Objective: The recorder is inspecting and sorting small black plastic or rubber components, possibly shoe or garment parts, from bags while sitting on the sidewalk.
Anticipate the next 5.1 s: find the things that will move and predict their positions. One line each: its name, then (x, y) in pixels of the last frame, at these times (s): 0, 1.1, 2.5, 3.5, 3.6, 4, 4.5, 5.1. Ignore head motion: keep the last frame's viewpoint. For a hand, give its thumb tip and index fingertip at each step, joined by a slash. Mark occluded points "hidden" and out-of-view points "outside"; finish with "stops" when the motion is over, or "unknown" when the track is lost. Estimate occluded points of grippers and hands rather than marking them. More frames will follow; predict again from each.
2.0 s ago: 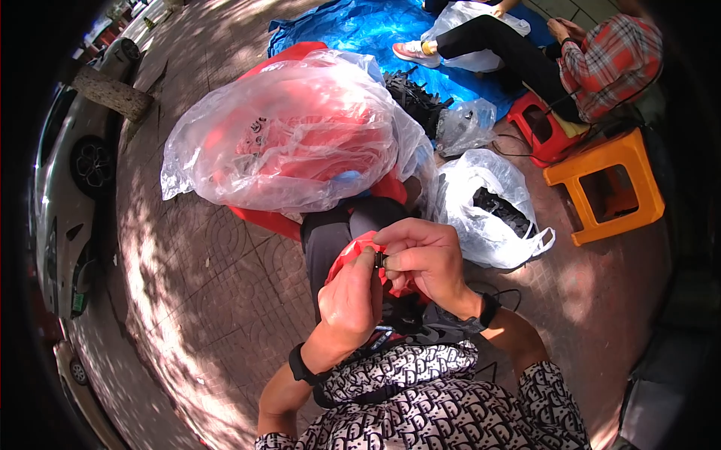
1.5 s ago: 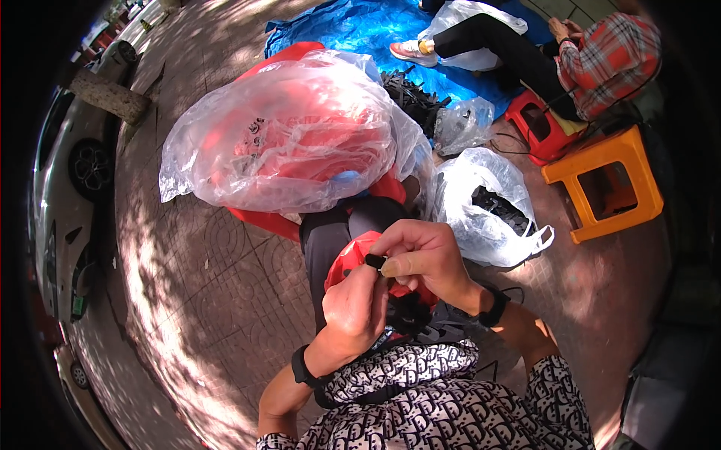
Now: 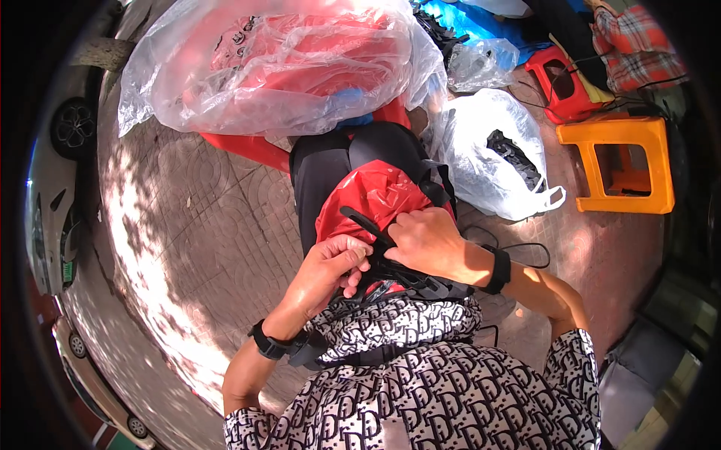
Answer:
short black strap: (366, 224) (432, 207) (384, 226) (390, 219) (385, 211) (387, 223) (379, 207) (378, 244)
small metal buckle: hidden (369, 216) hidden (395, 221) (376, 214) (385, 224) (373, 219) hidden
left hand: (362, 247)/(369, 251) (364, 219)/(379, 190) (363, 212)/(373, 182) (395, 231)/(401, 208) (379, 221)/(385, 198) (386, 232)/(392, 205) (393, 227)/(395, 205) (393, 247)/(388, 222)
right hand: (391, 251)/(403, 237) (437, 213)/(447, 203) (394, 241)/(371, 212) (407, 231)/(395, 195) (407, 229)/(399, 192) (403, 232)/(401, 237) (394, 209)/(395, 200) (398, 223)/(410, 221)

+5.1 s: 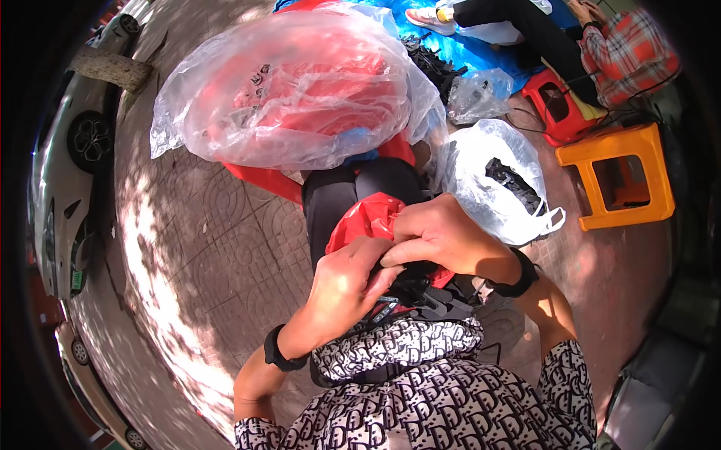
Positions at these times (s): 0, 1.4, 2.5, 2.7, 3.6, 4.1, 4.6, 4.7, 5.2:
short black strap: (380, 264) (393, 275) (398, 247) (399, 248) (409, 226) (375, 231) (395, 218) (390, 213) (394, 218)
small metal buckle: hidden (376, 275) (387, 241) (388, 241) hidden hidden hidden hidden hidden
left hand: (393, 268)/(389, 245) (397, 289)/(389, 266) (385, 249)/(388, 234) (390, 249)/(390, 240) (408, 240)/(398, 227) (380, 240)/(381, 219) (395, 226)/(398, 213) (389, 223)/(391, 212) (392, 232)/(389, 208)
right hand: (397, 246)/(407, 244) (410, 285)/(420, 280) (409, 264)/(417, 249) (410, 265)/(421, 251) (426, 228)/(420, 218) (399, 235)/(389, 219) (409, 227)/(404, 211) (410, 223)/(403, 209) (411, 203)/(404, 199)

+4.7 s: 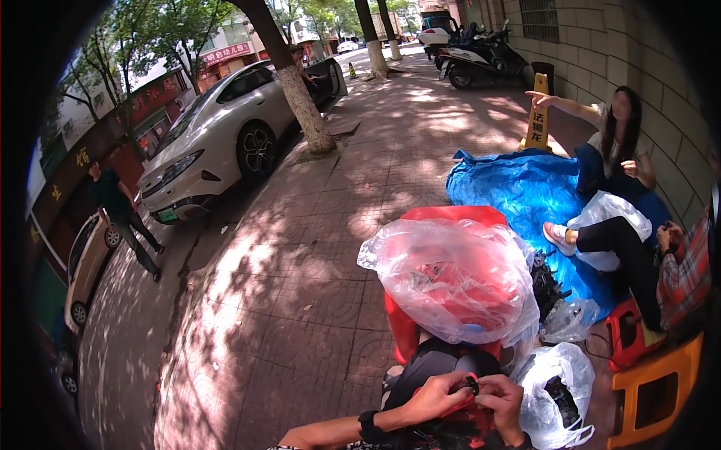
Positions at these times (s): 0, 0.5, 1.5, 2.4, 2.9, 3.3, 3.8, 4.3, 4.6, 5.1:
short black strap: (472, 385) (473, 389) (488, 390) (467, 388) (468, 388) (469, 389) (465, 392) (469, 384) (461, 377) (456, 430)
left hand: (469, 390)/(472, 385) (469, 396)/(475, 381) (480, 399)/(485, 387) (459, 388)/(465, 379) (460, 387)/(465, 378) (460, 389)/(466, 379) (452, 396)/(460, 387) (458, 392)/(466, 385) (453, 390)/(456, 385) (463, 407)/(470, 411)
right hand: (481, 396)/(481, 386) (488, 384)/(486, 380) (495, 394)/(493, 380) (473, 397)/(474, 390) (470, 396)/(474, 392) (470, 396)/(476, 382) (472, 393)/(471, 378) (471, 390)/(472, 377) (464, 387)/(467, 375) (459, 397)/(468, 393)

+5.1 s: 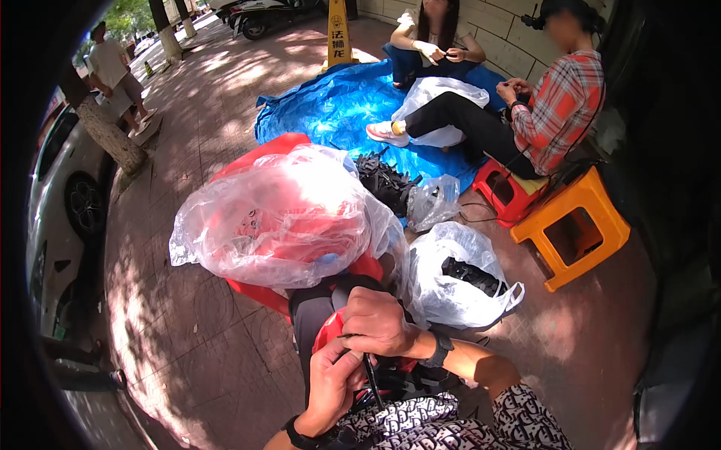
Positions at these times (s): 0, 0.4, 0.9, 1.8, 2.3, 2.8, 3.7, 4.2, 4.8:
short black strap: (370, 373) (406, 221) hidden hidden hidden hidden hidden hidden hidden
short black strap: hidden hidden hidden (364, 319) (357, 324) (352, 344) (345, 337) stops
small metal buckle: hidden (331, 366) hidden hidden (324, 339) (327, 340) hidden hidden hidden
left hand: (359, 348)/(369, 347) (327, 335)/(342, 336) (343, 363)/(350, 360) (360, 335)/(358, 330) (318, 327)/(331, 319) (324, 341)/(328, 331) (327, 335)/(329, 324) (329, 341)/(335, 326) (334, 340)/(342, 326)
right hand: (346, 341)/(353, 332) (402, 209)/(402, 189) (390, 356)/(390, 353) (371, 337)/(376, 327) (364, 335)/(364, 326) (360, 354)/(354, 343) (352, 352)/(335, 323) (342, 345)/(333, 329) (339, 334)/(329, 323)

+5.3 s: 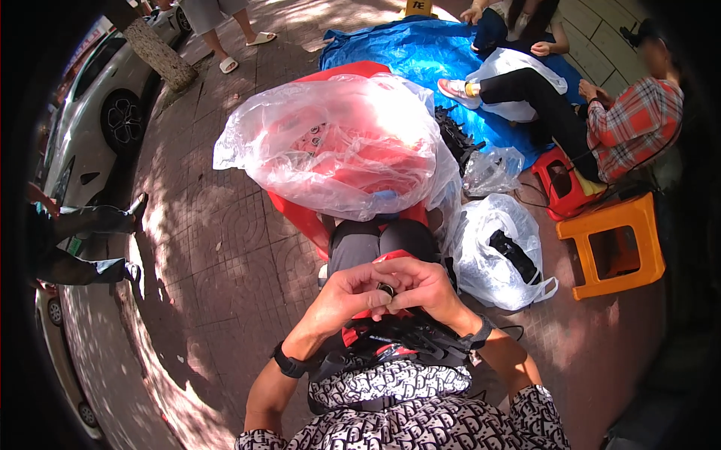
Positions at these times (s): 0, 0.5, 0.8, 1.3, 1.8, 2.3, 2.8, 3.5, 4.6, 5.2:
short black strap: (386, 289) (406, 304) (384, 291) (389, 290) (392, 297) (394, 303) (396, 322) (396, 315) (400, 300) (389, 293)
small metal buckle: (385, 289) (394, 296) (376, 286) (395, 295) (393, 305) (390, 315) (388, 325) (383, 316) (394, 300) hidden
left hand: (386, 297)/(395, 282) (394, 306)/(403, 287) (376, 292)/(383, 276) (391, 301)/(395, 284) (406, 297)/(398, 279) (400, 317)/(394, 300) (401, 334)/(399, 313) (399, 325)/(397, 310) (390, 303)/(396, 288) (391, 298)/(394, 285)
right hand: (391, 302)/(374, 269) (399, 304)/(379, 265) (401, 305)/(397, 287) (396, 302)/(394, 303) (403, 286)/(408, 280) (401, 305)/(406, 297) (408, 329)/(415, 327) (410, 320)/(415, 323) (409, 314)/(419, 308) (394, 312)/(410, 302)

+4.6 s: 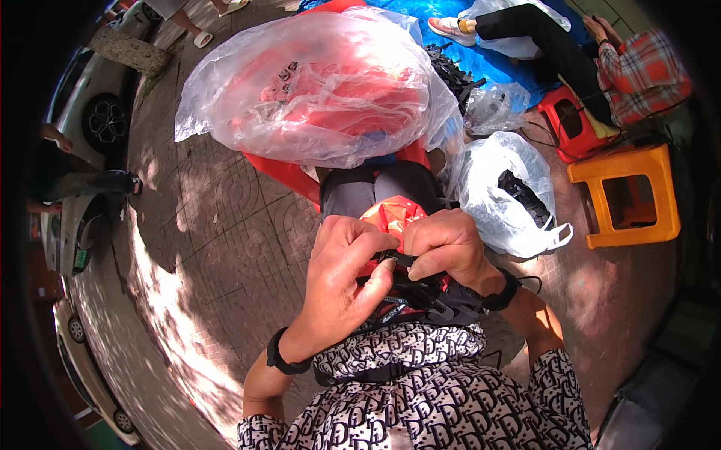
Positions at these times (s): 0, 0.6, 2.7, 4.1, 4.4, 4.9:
short black strap: (398, 259) (385, 250) (403, 201) (418, 239) (417, 234) (409, 232)
small metal buckle: (390, 260) hidden hidden (418, 240) (419, 239) (410, 247)
left hand: (386, 264)/(391, 245) (387, 256)/(390, 240) (402, 218)/(400, 194) (402, 247)/(411, 226) (408, 251)/(418, 229) (404, 259)/(411, 244)
right hand: (410, 276)/(423, 267) (392, 274)/(411, 261) (417, 205)/(411, 192) (425, 236)/(425, 224) (428, 227)/(419, 209) (416, 248)/(408, 228)

